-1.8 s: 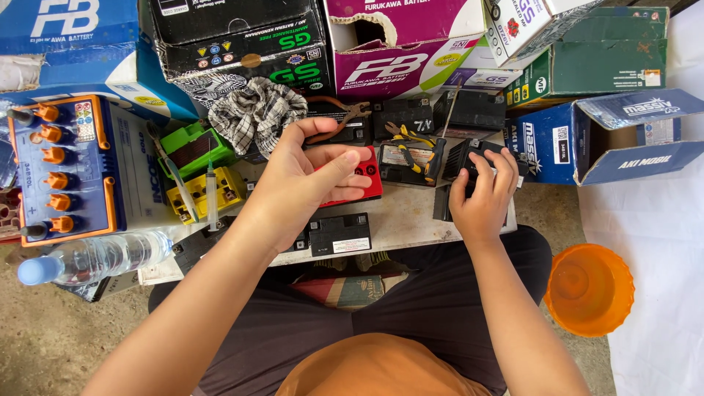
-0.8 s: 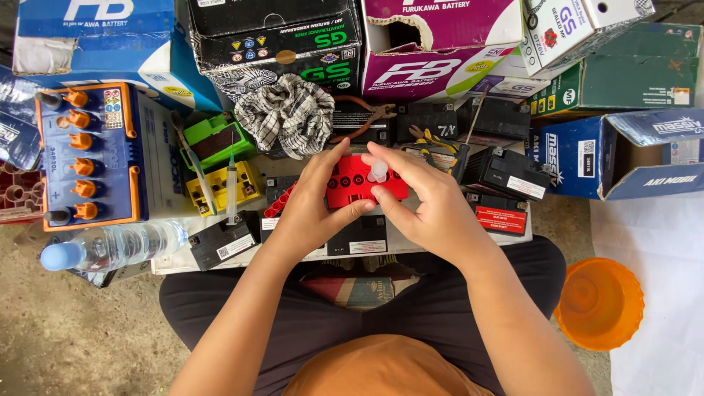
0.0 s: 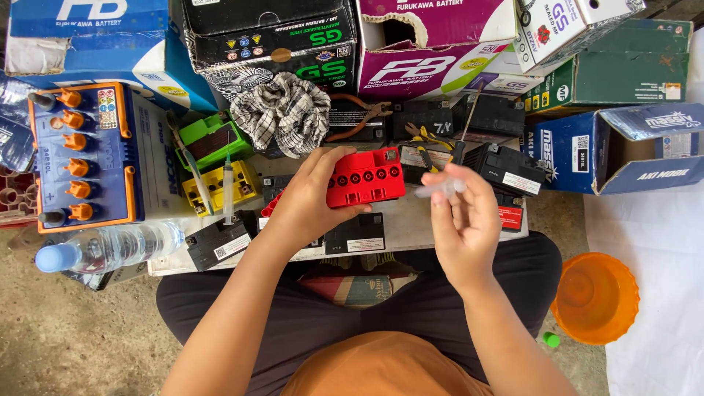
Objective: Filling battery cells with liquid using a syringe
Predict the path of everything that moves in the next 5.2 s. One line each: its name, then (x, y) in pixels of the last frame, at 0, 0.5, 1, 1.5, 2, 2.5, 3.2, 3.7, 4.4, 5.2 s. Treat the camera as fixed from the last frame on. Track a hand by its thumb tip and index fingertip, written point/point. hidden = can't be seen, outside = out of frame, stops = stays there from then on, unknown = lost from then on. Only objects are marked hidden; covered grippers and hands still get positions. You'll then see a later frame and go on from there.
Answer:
clear needleless syringe: (439, 188) (442, 227) (456, 238) (498, 262) (570, 292) (605, 326) (593, 323) (589, 312) (594, 303) (584, 302)
left hand: (364, 213)/(352, 148) (367, 218)/(366, 160) (370, 216)/(360, 154) (387, 214)/(369, 146) (555, 327)/(572, 321) (572, 333)/(583, 337) (568, 321)/(577, 321) (569, 312)/(588, 311) (567, 302)/(579, 294) (565, 302)/(578, 300)
right hand: (434, 195)/(445, 169) (438, 231)/(446, 211) (443, 235)/(444, 224) (491, 256)/(499, 247) (547, 294)/(574, 288) (570, 327)/(604, 321) (579, 325)/(599, 316) (579, 315)/(595, 310) (588, 307)/(600, 302) (582, 307)/(582, 303)

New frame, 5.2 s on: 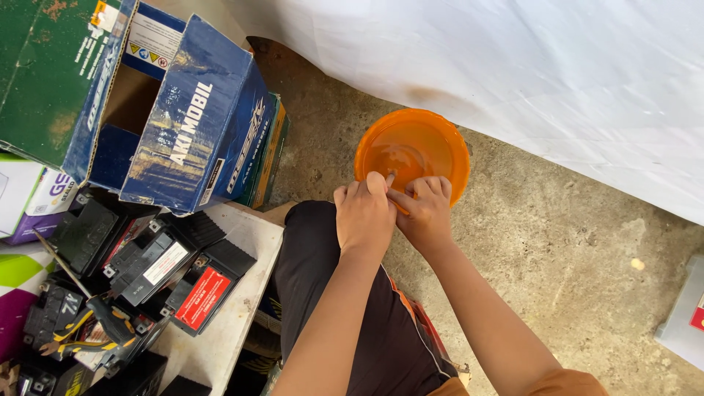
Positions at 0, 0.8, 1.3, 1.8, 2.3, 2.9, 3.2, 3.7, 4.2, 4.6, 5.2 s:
clear needleless syringe: (388, 185) (389, 184) (388, 188) (388, 205) (314, 276) outside outside outside outside outside outside
left hand: (383, 199)/(381, 192) (383, 204)/(380, 200) (377, 214)/(376, 208) (370, 260)/(350, 238) outside/(307, 369) outside outside outside outside outside outside
right hand: (391, 191)/(384, 192) (392, 187)/(387, 181) (389, 192)/(380, 187) (386, 210)/(375, 200) (312, 278)/(298, 271) outside outside outside outside outside outside

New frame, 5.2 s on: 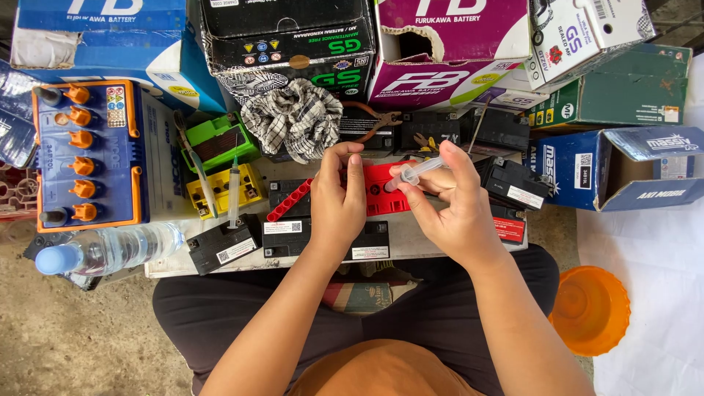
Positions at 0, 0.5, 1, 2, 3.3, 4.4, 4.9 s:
left hand: (353, 159)/(362, 150) (353, 159)/(362, 151) (355, 160)/(362, 151) (354, 158)/(361, 151) (357, 159)/(367, 154) (376, 206)/(351, 159) (374, 207)/(351, 159)
right hand: (401, 189)/(441, 139) (404, 188)/(436, 141) (403, 186)/(432, 144) (404, 183)/(423, 138) (407, 189)/(448, 145) (400, 184)/(423, 145) (402, 184)/(418, 151)

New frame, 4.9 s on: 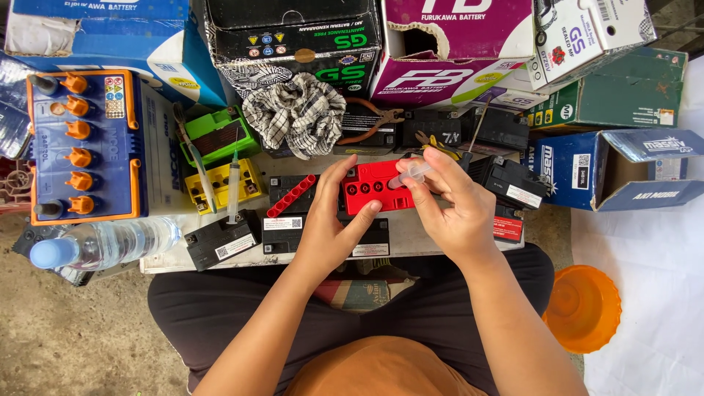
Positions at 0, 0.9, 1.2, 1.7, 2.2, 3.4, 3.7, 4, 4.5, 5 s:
red-topped battery: (380, 187) (379, 187) (380, 187) (380, 186) (383, 186) (388, 202) (385, 197) (384, 193) (389, 190) (389, 190)
clear needleless syringe: (409, 175) (407, 176) (406, 176) (404, 178) (426, 174) (465, 239) (460, 242) (458, 244) (485, 257) (583, 306)
right hand: (409, 181)/(426, 147) (404, 177)/(411, 156) (404, 177)/(408, 157) (401, 178)/(404, 162) (429, 178)/(437, 156) (461, 244)/(477, 222) (454, 245)/(467, 223) (449, 247)/(460, 226) (479, 262)/(496, 246) (547, 306)/(587, 297)

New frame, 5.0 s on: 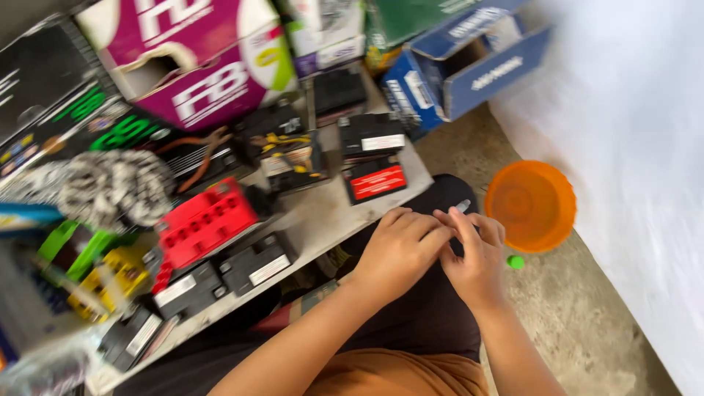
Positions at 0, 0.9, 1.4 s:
clear needleless syringe: (458, 211) (519, 206) (513, 206)
left hand: (446, 237)/(450, 231) (500, 230)/(507, 219) (494, 230)/(499, 217)
right hand: (441, 226)/(451, 203) (506, 221)/(522, 200) (503, 217)/(527, 198)

